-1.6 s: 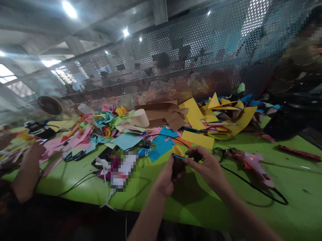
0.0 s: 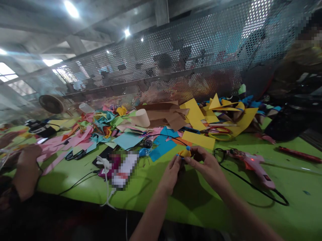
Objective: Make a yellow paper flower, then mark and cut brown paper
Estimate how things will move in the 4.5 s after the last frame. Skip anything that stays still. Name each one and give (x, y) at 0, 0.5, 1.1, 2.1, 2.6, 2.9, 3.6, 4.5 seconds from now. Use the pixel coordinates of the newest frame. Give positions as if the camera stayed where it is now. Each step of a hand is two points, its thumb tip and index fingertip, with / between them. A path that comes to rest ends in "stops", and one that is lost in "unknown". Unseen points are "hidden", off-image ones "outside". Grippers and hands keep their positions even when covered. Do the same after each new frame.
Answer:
yellow paper flower with blue trim and brown base: (184, 156) (184, 156) (182, 151) (176, 148) (177, 147) (178, 147) (181, 149) (177, 145)
right hand: (186, 157)/(187, 154) (186, 156)/(187, 152) (192, 153)/(194, 146) (184, 169)/(178, 159) (184, 168)/(178, 158) (196, 160)/(194, 154) (200, 155)/(197, 148) (183, 167)/(180, 163)

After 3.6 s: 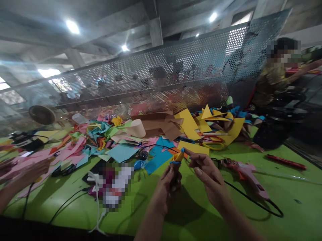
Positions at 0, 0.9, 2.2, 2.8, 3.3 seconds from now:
yellow paper flower with blue trim and brown base: (177, 161) (172, 157) stops
left hand: (174, 166)/(179, 166) (172, 166)/(173, 164) (172, 166)/(169, 162) (172, 168)/(170, 164) (174, 167)/(173, 162)
right hand: (195, 167)/(192, 159) (179, 181)/(175, 176) (179, 181)/(175, 179) (184, 170)/(188, 165) (183, 173)/(180, 170)

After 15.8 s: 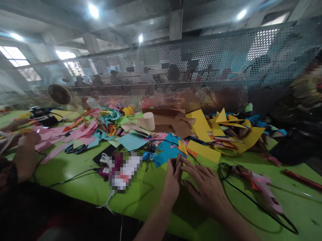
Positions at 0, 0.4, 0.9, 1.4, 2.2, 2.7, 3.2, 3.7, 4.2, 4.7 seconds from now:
yellow paper flower with blue trim and brown base: (182, 151) (181, 151) (181, 152) (181, 153) (179, 153) (178, 152) (189, 161) (196, 162) (194, 159) (194, 156)
left hand: (182, 161)/(182, 161) (181, 160)/(185, 161) (181, 160)/(183, 157) (178, 160)/(182, 157) (176, 158)/(181, 164) (176, 159)/(182, 162) (187, 166)/(188, 164) (187, 164)/(186, 162) (197, 159)/(188, 147) (191, 144)/(190, 143)
right hand: (188, 178)/(182, 170) (188, 178)/(181, 167) (187, 178)/(181, 170) (186, 178)/(181, 170) (187, 179)/(181, 169) (187, 179)/(182, 167) (190, 174)/(188, 162) (193, 169)/(194, 160) (193, 168)/(194, 162) (194, 166)/(195, 162)

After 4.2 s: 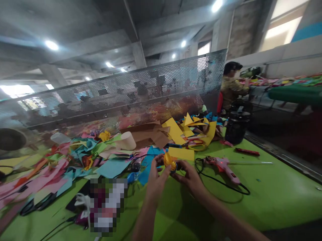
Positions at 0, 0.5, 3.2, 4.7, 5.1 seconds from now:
left hand: (170, 164)/(163, 156) (162, 153)/(164, 151) unknown
right hand: (172, 173)/(172, 167) (173, 171)/(173, 167) (185, 142)/(187, 148) (165, 164)/(173, 168) (162, 163)/(172, 168)

